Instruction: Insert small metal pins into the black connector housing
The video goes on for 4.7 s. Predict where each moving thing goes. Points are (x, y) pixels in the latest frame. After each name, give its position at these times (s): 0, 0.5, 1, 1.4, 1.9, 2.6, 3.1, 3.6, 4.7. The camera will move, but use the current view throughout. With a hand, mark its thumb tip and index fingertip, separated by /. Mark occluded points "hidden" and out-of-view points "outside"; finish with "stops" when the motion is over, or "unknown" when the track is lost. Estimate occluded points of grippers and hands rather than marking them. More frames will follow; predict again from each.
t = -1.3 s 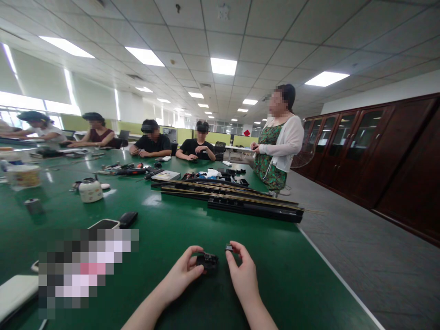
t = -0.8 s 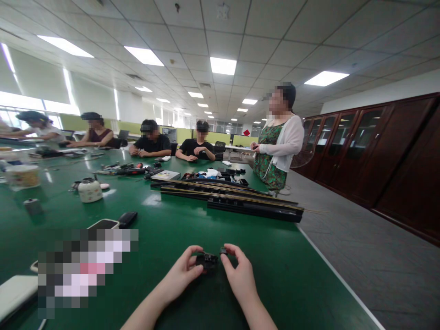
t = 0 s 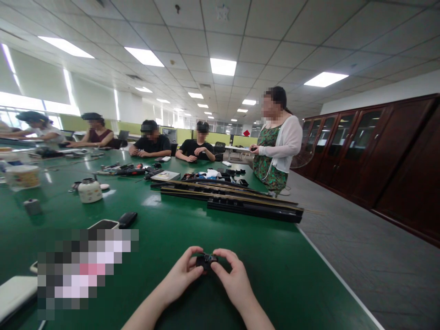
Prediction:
small metal pin clip: (213, 258) (207, 265) stops
left hand: (206, 267)/(204, 253) (206, 268)/(204, 254) (204, 270)/(204, 253) (198, 272)/(202, 255) (197, 272)/(202, 255) (196, 276)/(202, 262) (197, 276)/(202, 257) (196, 276)/(203, 257) (198, 276)/(204, 261)
right hand: (215, 263)/(213, 254) (210, 273)/(207, 264) (215, 273)/(212, 256) (216, 272)/(211, 255) (214, 274)/(210, 257) (215, 275)/(211, 259) (215, 274)/(210, 260) (212, 275)/(210, 261) (212, 273)/(209, 267)

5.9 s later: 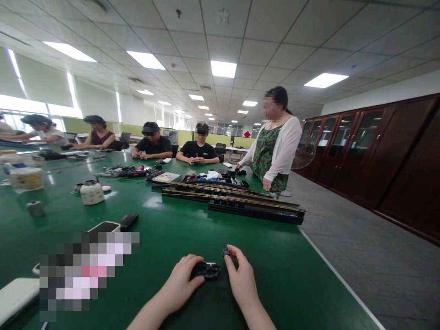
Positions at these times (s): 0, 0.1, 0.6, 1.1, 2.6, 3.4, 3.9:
small metal pin clip: (225, 251) (227, 251) (231, 249) (230, 250) (210, 272) stops
right hand: (227, 255)/(227, 247) (228, 254)/(227, 247) (232, 252)/(231, 243) (230, 253)/(231, 244) (217, 282)/(212, 264) (217, 280)/(212, 266) (216, 278)/(212, 266)

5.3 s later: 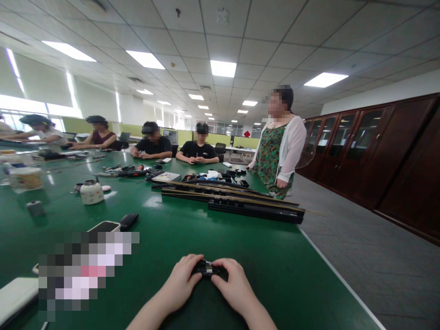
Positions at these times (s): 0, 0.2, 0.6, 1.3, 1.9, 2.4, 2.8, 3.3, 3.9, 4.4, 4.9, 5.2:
small metal pin clip: (208, 270) (208, 269) (209, 270) (210, 271) (210, 270) (213, 266) (217, 259) (227, 252) (232, 248) (233, 248) (232, 248) (226, 253)
right hand: (216, 277)/(212, 267) (216, 277)/(212, 267) (216, 277)/(212, 266) (214, 278)/(211, 269) (213, 277)/(211, 269) (215, 272)/(212, 266) (220, 264)/(217, 255) (227, 254)/(226, 247) (233, 251)/(232, 243) (234, 250)/(233, 242) (233, 251)/(233, 242) (228, 257)/(226, 249)

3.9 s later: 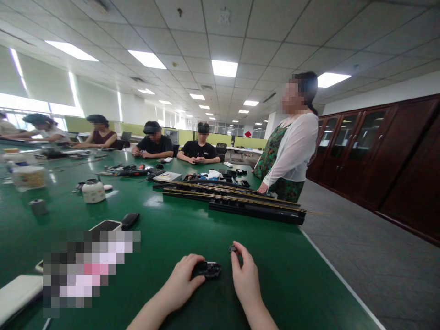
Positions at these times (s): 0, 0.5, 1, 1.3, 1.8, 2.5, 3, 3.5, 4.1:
small metal pin clip: (233, 248) (234, 248) (233, 248) (227, 254) (213, 264) (211, 271) (211, 274) (210, 273) (217, 266)
left hand: (201, 278)/(206, 263) (200, 278)/(206, 262) (200, 277)/(206, 260) (200, 279)/(206, 262) (200, 279)/(207, 262) (199, 277)/(207, 261) (202, 280)/(206, 264) (203, 281)/(207, 262) (211, 272)/(207, 252)
right hand: (234, 251)/(233, 243) (235, 251)/(234, 243) (234, 251)/(234, 243) (229, 257)/(227, 249) (216, 268)/(213, 261) (216, 280)/(213, 264) (217, 280)/(213, 267) (217, 279)/(213, 266) (221, 272)/(220, 262)

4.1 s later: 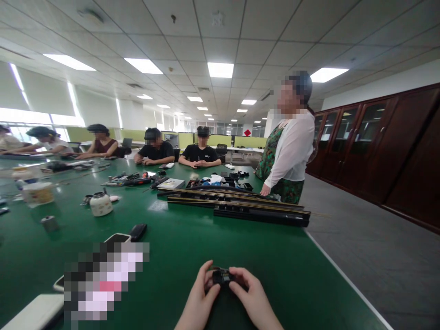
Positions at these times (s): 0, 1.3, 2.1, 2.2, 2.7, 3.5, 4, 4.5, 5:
black connector housing: (221, 277) (218, 283) (216, 283) (216, 283) (217, 284) (217, 285) stops
small metal pin clip: (225, 277) (223, 279) (238, 267) (240, 265) (243, 264) (226, 280) (219, 288) stops
left hand: (219, 284)/(214, 263) (208, 268)/(217, 265) (209, 269)/(220, 268) (210, 269)/(220, 267) (210, 270)/(219, 267) (211, 269)/(219, 270) stops
right hand: (229, 283)/(227, 272) (226, 285)/(223, 278) (240, 270)/(239, 259) (242, 268)/(240, 258) (244, 267)/(243, 256) (229, 285)/(226, 278) (223, 297)/(215, 288) stops

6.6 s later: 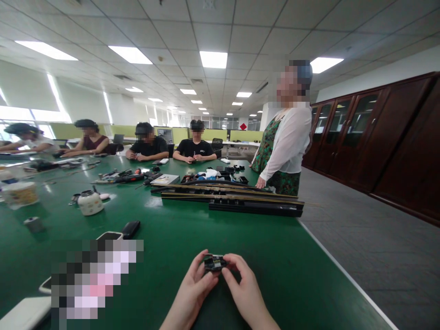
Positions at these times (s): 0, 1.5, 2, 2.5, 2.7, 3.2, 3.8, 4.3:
small metal pin clip: (217, 264) (219, 265) (219, 268) (220, 269) (221, 266) (231, 259) (235, 256) (239, 253)
left hand: (213, 272)/(205, 249) (214, 272)/(209, 259) (217, 274)/(209, 257) (217, 275)/(211, 258) (217, 274)/(210, 257) (216, 272)/(209, 257) stops
right hand: (225, 269)/(222, 260) (223, 270)/(219, 261) (222, 273)/(218, 265) (222, 273)/(219, 267) (224, 271)/(221, 264) (232, 262)/(230, 254) (236, 259)/(234, 250) (239, 258)/(238, 246)

